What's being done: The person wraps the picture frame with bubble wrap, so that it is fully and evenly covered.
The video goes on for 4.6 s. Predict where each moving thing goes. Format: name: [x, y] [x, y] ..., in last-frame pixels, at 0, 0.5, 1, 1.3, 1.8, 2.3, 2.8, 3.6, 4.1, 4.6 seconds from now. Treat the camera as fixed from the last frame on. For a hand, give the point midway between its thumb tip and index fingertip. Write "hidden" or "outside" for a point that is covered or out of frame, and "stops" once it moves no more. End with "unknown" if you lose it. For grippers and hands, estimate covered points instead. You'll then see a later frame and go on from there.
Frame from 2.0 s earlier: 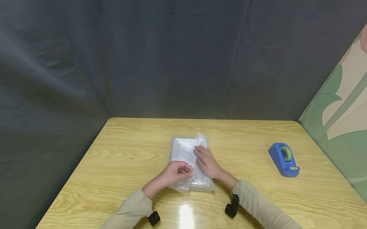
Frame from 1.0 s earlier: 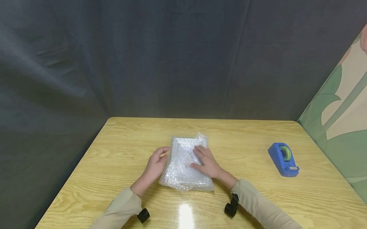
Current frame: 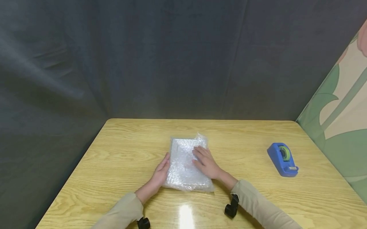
left hand: [173, 157] [178, 157] [179, 158] [182, 159] [186, 160] stops
right hand: [197, 156] [195, 158] [196, 161] [196, 161] [196, 161] [196, 160] [198, 158] [270, 151] [296, 166] [296, 169]

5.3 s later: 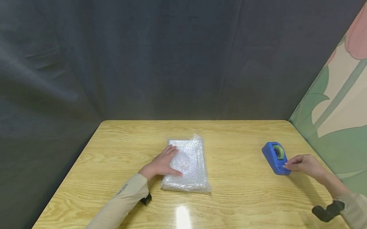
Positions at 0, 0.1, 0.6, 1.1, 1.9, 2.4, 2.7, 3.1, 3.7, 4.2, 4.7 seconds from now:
strip of clear tape: hidden hidden hidden hidden [291, 179] [289, 179] [289, 181] [292, 171] [287, 169] stops
right hand: [290, 167] [290, 168] [292, 168] [294, 170] [298, 187] [295, 188] [295, 192] [299, 176] [292, 173] stops

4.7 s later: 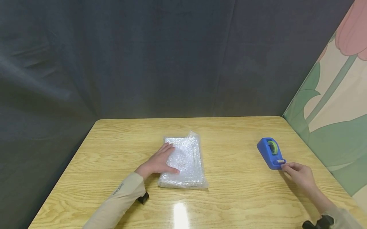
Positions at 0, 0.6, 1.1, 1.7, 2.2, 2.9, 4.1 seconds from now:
strip of clear tape: [281, 165] [261, 154] [211, 144] [182, 148] [183, 149] [183, 153] [182, 153]
right hand: [287, 167] [266, 156] [215, 144] [187, 147] [188, 147] [188, 156] [187, 154]

